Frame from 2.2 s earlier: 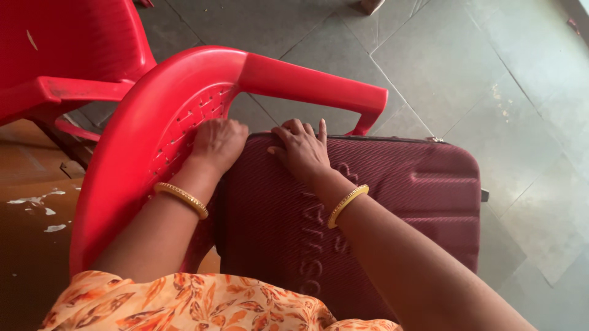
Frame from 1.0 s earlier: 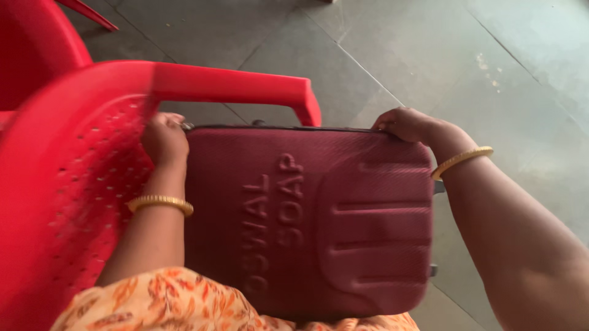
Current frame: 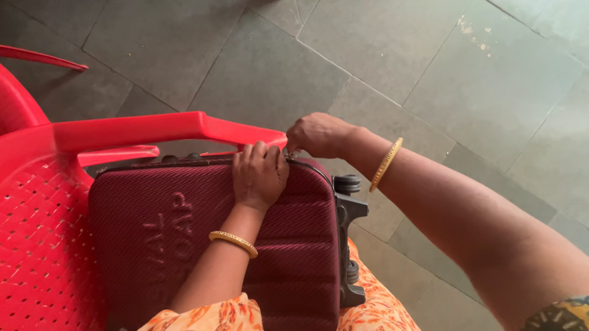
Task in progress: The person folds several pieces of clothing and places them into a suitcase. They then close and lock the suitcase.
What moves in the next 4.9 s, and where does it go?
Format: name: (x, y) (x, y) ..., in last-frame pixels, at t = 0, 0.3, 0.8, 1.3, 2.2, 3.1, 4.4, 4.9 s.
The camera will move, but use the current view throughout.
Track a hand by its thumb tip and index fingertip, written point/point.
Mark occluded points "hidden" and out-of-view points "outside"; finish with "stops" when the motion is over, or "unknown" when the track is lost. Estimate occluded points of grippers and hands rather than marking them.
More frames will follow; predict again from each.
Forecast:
maroon hard-shell suitcase: (215, 252) (220, 247) (214, 242) (211, 237) (215, 247) (215, 246) (222, 252) (229, 256)
left hand: (283, 154)/(275, 158) (291, 153)/(282, 156) (273, 143)/(265, 154) (292, 142)/(279, 151) (282, 143)/(279, 141) (302, 149)/(296, 145) (338, 190)/(336, 190) (335, 188)/(330, 188)
right hand: (299, 147)/(297, 153) (310, 152)/(303, 155) (295, 153)/(287, 156) (324, 170)/(326, 164) (318, 182)/(321, 183) (310, 184)/(308, 183) (320, 215)/(325, 207) (315, 230)/(317, 225)

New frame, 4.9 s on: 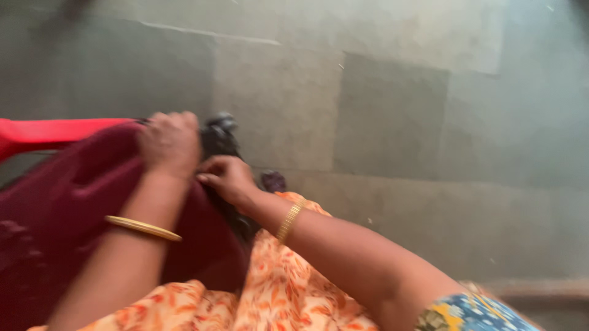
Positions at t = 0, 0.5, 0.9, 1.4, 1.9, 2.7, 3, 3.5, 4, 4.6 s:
maroon hard-shell suitcase: (97, 244) (119, 226) (103, 236) (86, 253) (84, 255) (87, 257) (85, 259) (88, 257) (89, 264) (92, 265)
left hand: (185, 125)/(184, 129) (181, 121)/(179, 130) (198, 142)/(194, 146) (201, 149)/(201, 152) (198, 139)/(186, 121) (215, 154)/(212, 153) (210, 150)/(205, 151) (210, 152)/(209, 153) (231, 189)/(232, 187) (246, 194)/(246, 196)
right hand: (198, 178)/(200, 173) (198, 181)/(199, 172) (203, 179)/(201, 173) (213, 125)/(210, 122) (140, 139)/(169, 130) (178, 133)/(187, 131) (221, 193)/(222, 192) (220, 200)/(222, 197) (228, 184)/(224, 179) (224, 181)/(220, 171)

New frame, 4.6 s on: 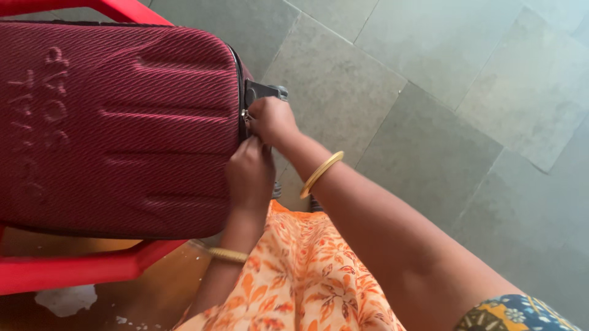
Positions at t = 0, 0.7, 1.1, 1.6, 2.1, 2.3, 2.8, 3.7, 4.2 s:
maroon hard-shell suitcase: (99, 127) (103, 133) (102, 142) (97, 148) (111, 151) (117, 153) (111, 162) (104, 160) (109, 166)
left hand: (264, 140)/(262, 143) (240, 138)/(230, 109) (243, 142)/(234, 112) (218, 177)/(219, 172) (255, 203)/(244, 204) (248, 199)/(247, 201) (254, 182)/(256, 185) (244, 186)/(215, 168) (216, 181)/(218, 163)
right hand: (249, 123)/(250, 114) (264, 131)/(260, 132) (257, 194)/(253, 192) (252, 219)/(244, 208) (269, 188)/(272, 174) (257, 196)/(267, 177) (265, 147)/(268, 144) (260, 172)/(256, 175) (256, 197)/(245, 197)

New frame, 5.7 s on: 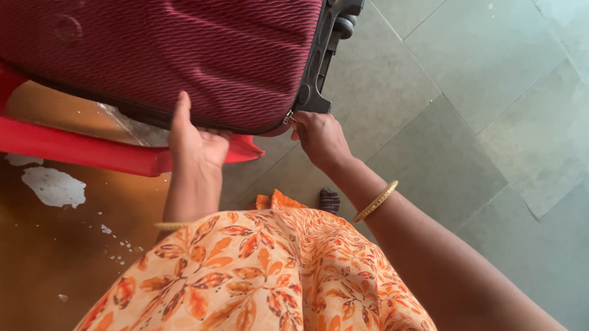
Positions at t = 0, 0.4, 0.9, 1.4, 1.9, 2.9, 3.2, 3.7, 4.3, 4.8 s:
maroon hard-shell suitcase: (152, 32) (163, 32) (162, 39) (164, 44) (167, 45) (174, 10) outside (174, 4) outside outside
left hand: (185, 97)/(195, 94) (247, 123)/(254, 122) (254, 121)/(252, 147) (261, 142)/(253, 140) (207, 142)/(204, 142) (94, 118)/(100, 115) (32, 88)/(31, 87) (49, 87)/(51, 86) (45, 101)/(48, 100) (47, 92)/(48, 94)
right hand: (297, 124)/(291, 122) (296, 130)/(289, 131) (268, 152)/(270, 153) (306, 127)/(321, 95) (319, 116)/(322, 92) (249, 130)/(224, 108) (203, 122)/(188, 99) (101, 91)/(63, 65) (137, 119)/(109, 89) (66, 91)/(4, 36)

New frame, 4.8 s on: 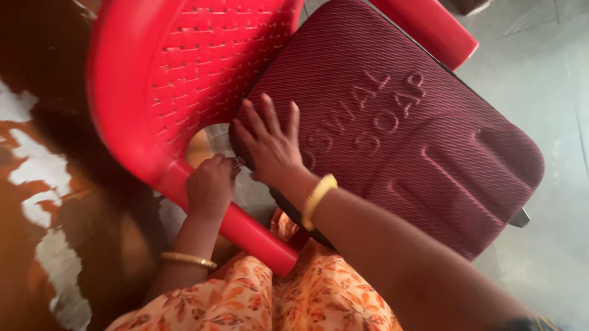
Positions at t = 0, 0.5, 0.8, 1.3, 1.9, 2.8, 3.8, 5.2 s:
maroon hard-shell suitcase: (387, 138) (378, 130) (378, 129) (376, 133) (376, 142) (378, 138) (366, 142) (381, 154)
left hand: (236, 166)/(234, 165) (239, 171)/(242, 167) (231, 164)/(230, 164) (219, 142)/(219, 141) (225, 146)/(225, 146) (233, 148)/(232, 146) (235, 155)/(238, 151) (261, 90)/(263, 93)
right hand: (255, 175)/(237, 119) (255, 173)/(229, 120) (255, 171)/(228, 119) (253, 162)/(231, 109) (246, 137)/(239, 93) (276, 74)/(284, 65) (250, 127)/(247, 111) (234, 156)/(232, 146)

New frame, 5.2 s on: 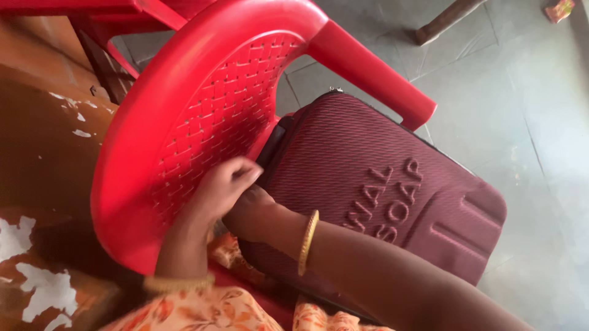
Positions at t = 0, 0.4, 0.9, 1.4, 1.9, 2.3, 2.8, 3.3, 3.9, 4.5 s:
maroon hard-shell suitcase: (373, 210) (370, 213) (369, 207) (362, 197) (356, 186) (356, 185) (359, 185) (358, 184) (359, 185) (363, 182)
left hand: (258, 171)/(258, 171) (242, 256)/(235, 242) (257, 262)/(247, 248) (248, 247)/(238, 235) (226, 227)/(224, 224) (217, 199)/(214, 199) (230, 201)/(211, 184) (260, 204)/(218, 189) (257, 199)/(222, 188) (232, 207)/(227, 199)
right hand: (234, 230)/(230, 218) (236, 248)/(241, 233) (234, 237)/(228, 201) (232, 215)/(233, 197) (225, 201)/(226, 182) (228, 204)/(226, 181) (224, 196)/(227, 185) (226, 191)/(226, 188) (212, 190)/(212, 190) (220, 181)/(220, 174)

